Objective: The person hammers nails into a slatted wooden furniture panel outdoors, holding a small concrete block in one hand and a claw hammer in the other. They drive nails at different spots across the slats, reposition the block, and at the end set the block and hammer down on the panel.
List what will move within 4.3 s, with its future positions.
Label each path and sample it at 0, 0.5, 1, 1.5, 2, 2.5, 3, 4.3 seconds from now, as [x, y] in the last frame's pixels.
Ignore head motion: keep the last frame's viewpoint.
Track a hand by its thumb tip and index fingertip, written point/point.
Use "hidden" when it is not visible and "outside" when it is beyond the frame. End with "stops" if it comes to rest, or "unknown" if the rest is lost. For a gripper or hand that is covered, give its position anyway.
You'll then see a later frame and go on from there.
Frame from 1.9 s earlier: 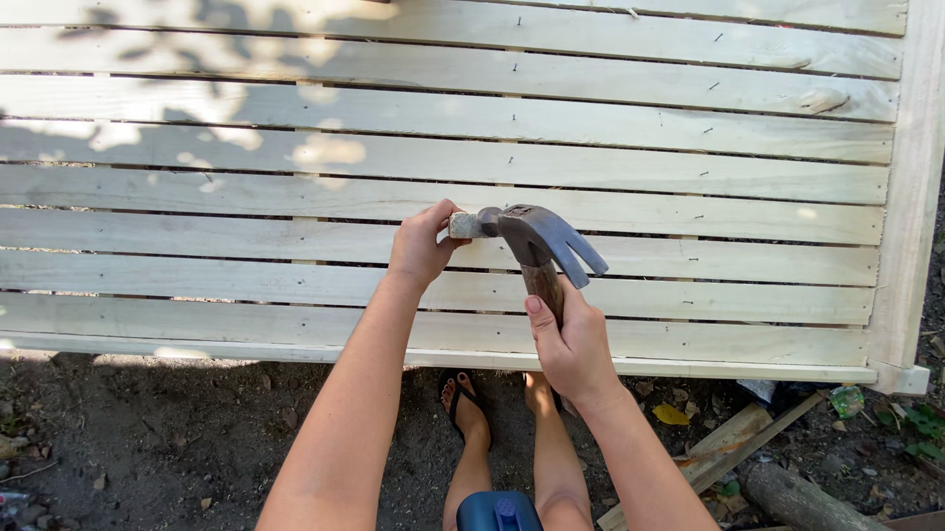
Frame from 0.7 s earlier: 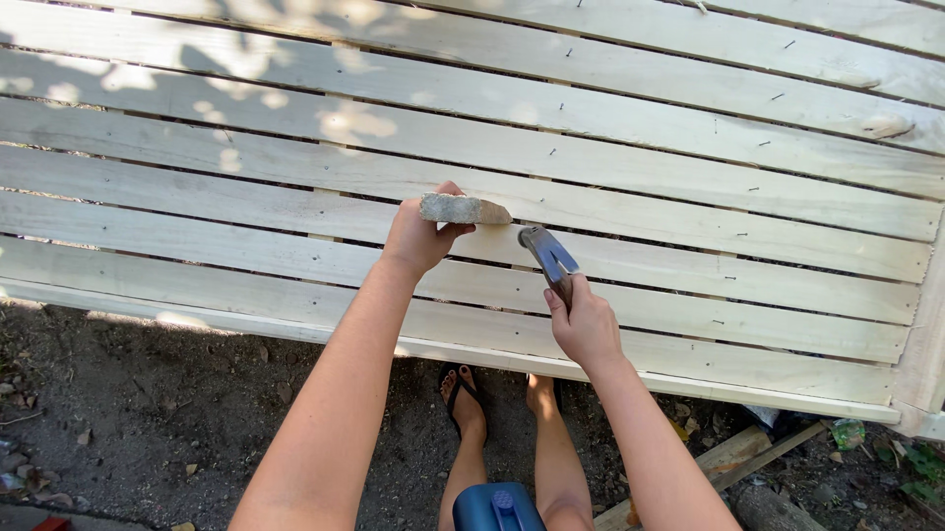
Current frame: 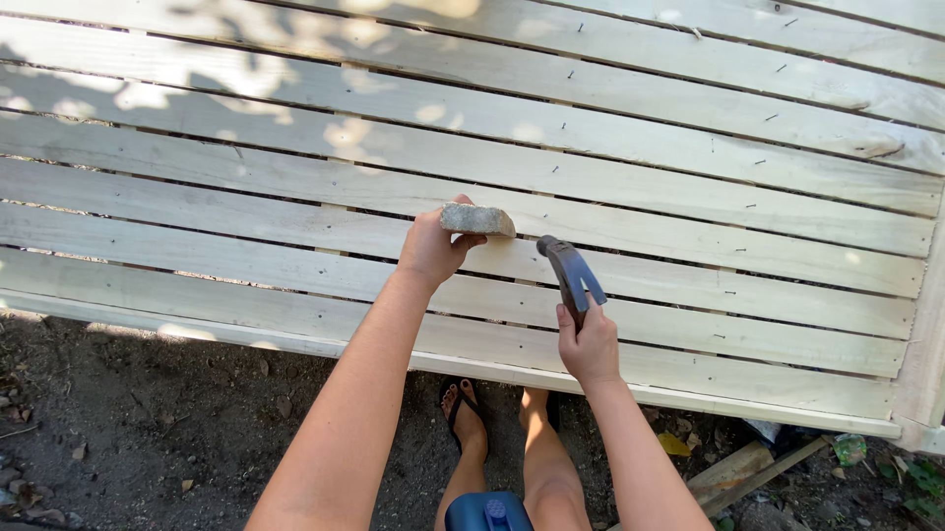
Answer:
claw hammer with wooden handle: [570, 283] [583, 304] [585, 281] [592, 280] [594, 255] [629, 180] [579, 208] [587, 264]
wedge-shaped block with gray end: [477, 221] [466, 263] [490, 283] [511, 209] [455, 201] [490, 195] stops
left hand: [485, 235]/[472, 218] [456, 265]/[472, 241] [472, 286]/[484, 261] [517, 217]/[527, 193] [465, 212]/[464, 195] [479, 209]/[476, 189] [485, 207]/[478, 187] [477, 206]/[468, 190]
right hand: [560, 303]/[574, 303] [576, 300]/[572, 321] [574, 280]/[576, 300] [582, 272]/[579, 292] [588, 256]/[590, 278] [615, 206]/[604, 214] [580, 234]/[582, 237] [579, 266]/[574, 283]

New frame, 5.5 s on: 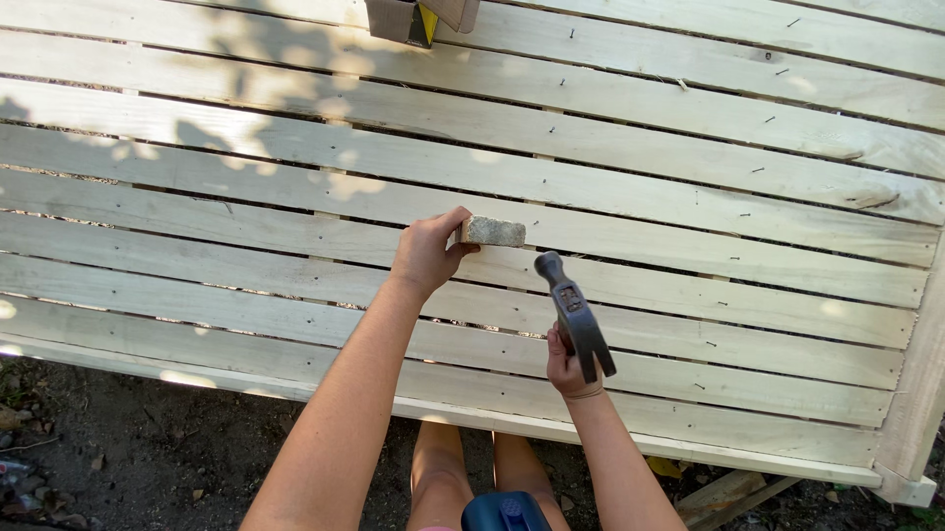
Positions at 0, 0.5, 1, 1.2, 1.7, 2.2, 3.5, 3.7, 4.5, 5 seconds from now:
claw hammer with wooden handle: [573, 317] [558, 303] [564, 306] [564, 303] [634, 227] [579, 226] [619, 253] [589, 281] [579, 226] [585, 282]
wedge-shaped block with gray end: [492, 233] [463, 242] [504, 159] [463, 189] [497, 178] [492, 189] [491, 197] stops
left hand: [475, 243]/[466, 225] [462, 248]/[460, 230] [509, 185]/[512, 161] [474, 204]/[474, 184] [479, 194]/[467, 173] [479, 199]/[468, 181] [475, 205]/[463, 188] stops
right hand: [548, 317]/[553, 310] [546, 313]/[557, 320] [550, 309]/[556, 325] [552, 309]/[557, 324] [607, 272]/[604, 271] [565, 249]/[570, 233] [610, 258]/[602, 278] [581, 279]/[578, 298] [571, 231]/[566, 256] [569, 282]/[574, 298]

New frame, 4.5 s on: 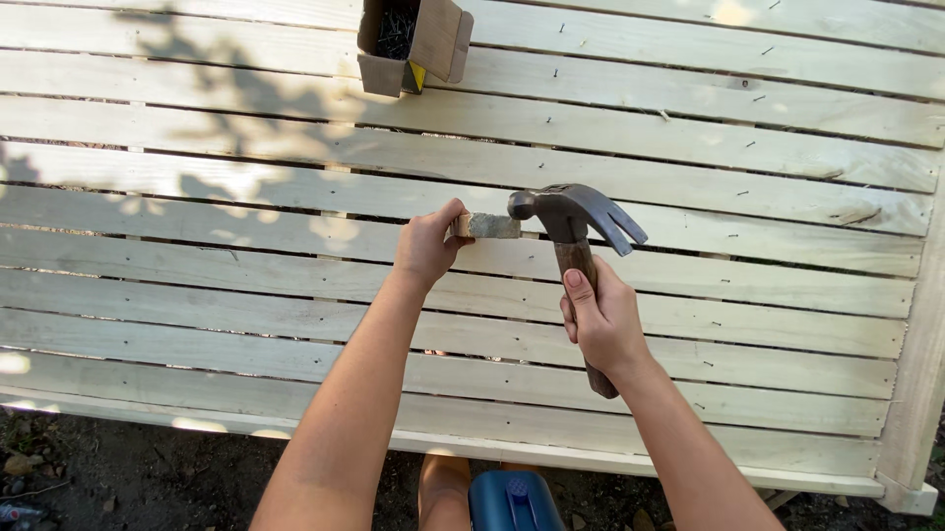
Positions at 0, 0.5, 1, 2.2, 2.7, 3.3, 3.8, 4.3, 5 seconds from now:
claw hammer with wooden handle: [573, 257] [583, 303] [557, 290] [557, 287] [554, 299] [565, 297] [648, 244] [584, 246] [613, 286]
wedge-shaped block with gray end: [487, 226] [490, 227] [486, 224] [499, 230] [463, 248] [467, 189] [511, 197] [507, 212] [506, 204]
left hand: [472, 237]/[460, 220] [470, 235]/[458, 221] [468, 234]/[456, 219] [479, 240]/[473, 219] [444, 256]/[463, 238] [474, 207]/[473, 184] [500, 212]/[496, 190] [487, 219]/[497, 195] [487, 215]/[490, 192]
right hand: [565, 263]/[562, 285] [567, 304]/[573, 318] [543, 298]/[555, 304] [543, 305]/[558, 319] [541, 302]/[552, 318] [556, 295]/[560, 319] [611, 275]/[607, 273] [572, 263]/[576, 263] [596, 291]/[594, 307]

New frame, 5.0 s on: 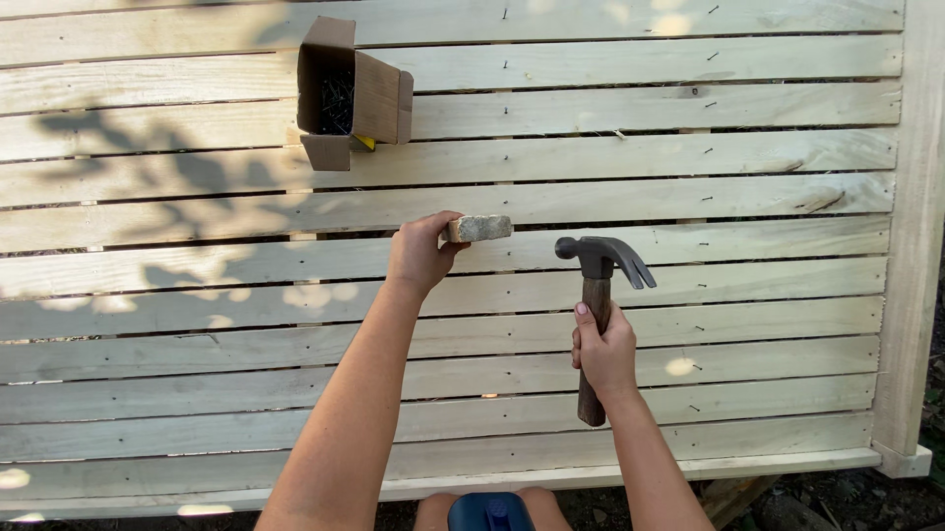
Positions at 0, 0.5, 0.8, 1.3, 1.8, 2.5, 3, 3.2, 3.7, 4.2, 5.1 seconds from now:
claw hammer with wooden handle: [596, 298] [568, 310] [535, 310] [536, 294] [541, 274] [544, 275] [551, 268] [561, 271] [556, 268] [563, 270] [619, 194]
wedge-shaped block with gray end: [480, 229] [477, 227] [483, 225] [488, 223] [478, 224] [474, 227] [473, 226] [451, 213] [439, 168] [393, 186] [502, 188]
left hand: [464, 242]/[462, 219] [465, 241]/[461, 219] [470, 242]/[464, 217] [472, 240]/[467, 217] [467, 241]/[461, 218] [465, 240]/[461, 217] [465, 241]/[460, 218] [468, 226]/[462, 206] [451, 187]/[443, 173] [407, 199]/[398, 178] [487, 199]/[477, 179]
right hand: [580, 305]/[582, 320] [553, 312]/[560, 328] [530, 314]/[545, 308] [534, 307]/[548, 301] [535, 298]/[551, 306] [534, 284]/[548, 295] [539, 268]/[543, 289] [549, 265]/[553, 288] [544, 266]/[548, 289] [554, 265]/[555, 289] [595, 225]/[590, 233]

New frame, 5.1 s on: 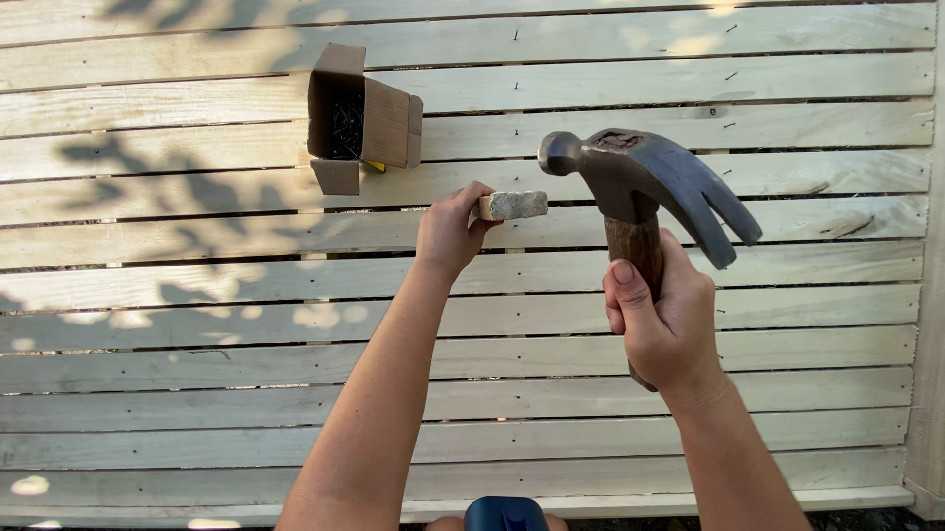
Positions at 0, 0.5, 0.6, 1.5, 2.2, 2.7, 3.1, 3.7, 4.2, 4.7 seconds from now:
claw hammer with wooden handle: [632, 221] [595, 250] [566, 245] [592, 249] [607, 248] [608, 263] [596, 281] [617, 254] [610, 304] [606, 276]
wedge-shaped block with gray end: [514, 205] [500, 206] [489, 206] [508, 205] [516, 205] [504, 204] [510, 204] [514, 205] [506, 205] [499, 202]
right hand: [606, 254]/[602, 259] [574, 276]/[571, 273] [554, 274]/[559, 281] [573, 274]/[574, 289] [585, 274]/[583, 286] [594, 275]/[590, 292] [584, 290]/[581, 310] [600, 275]/[595, 281] [602, 308]/[601, 328] [582, 304]/[587, 287]

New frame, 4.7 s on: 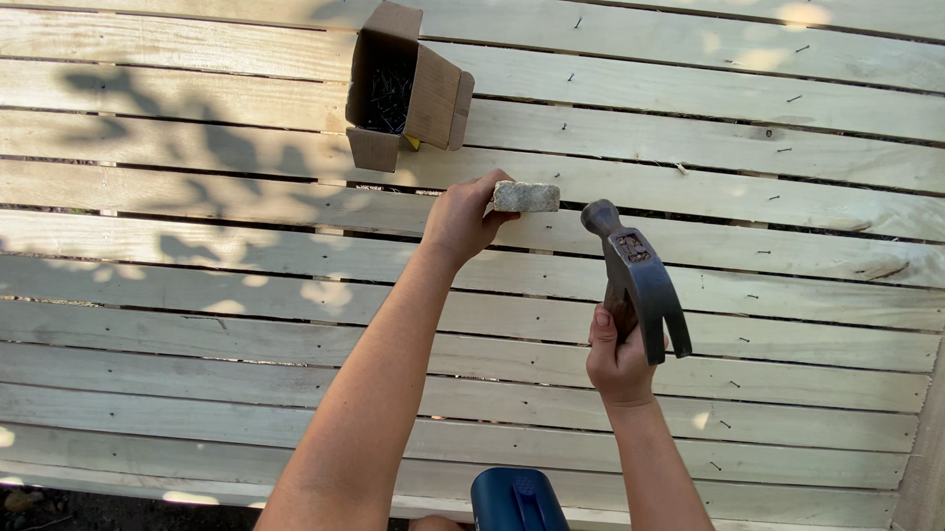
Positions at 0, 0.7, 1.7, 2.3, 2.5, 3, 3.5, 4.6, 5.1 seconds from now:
claw hammer with wooden handle: [628, 288] [574, 246] [602, 257] [598, 256] [601, 254] [616, 229] [670, 147] [620, 232] [616, 206]
wedge-shaped block with gray end: [526, 198] [507, 196] [531, 108] [452, 133] [430, 118] [511, 120] [522, 129] [512, 150] [517, 144]
left hand: [517, 209]/[508, 193] [512, 210]/[507, 186] [540, 139]/[527, 122] [468, 155]/[461, 131] [447, 146]/[438, 123] [494, 143]/[484, 115] [503, 153]/[491, 129] [491, 162]/[483, 141] [487, 159]/[487, 136]
right hand: [599, 314]/[605, 296] [560, 259]/[572, 277] [588, 254]/[591, 281] [583, 254]/[598, 274] [587, 252]/[599, 272] [603, 227]/[610, 260] [642, 179]/[637, 196] [610, 219]/[603, 244] [604, 207]/[597, 235]

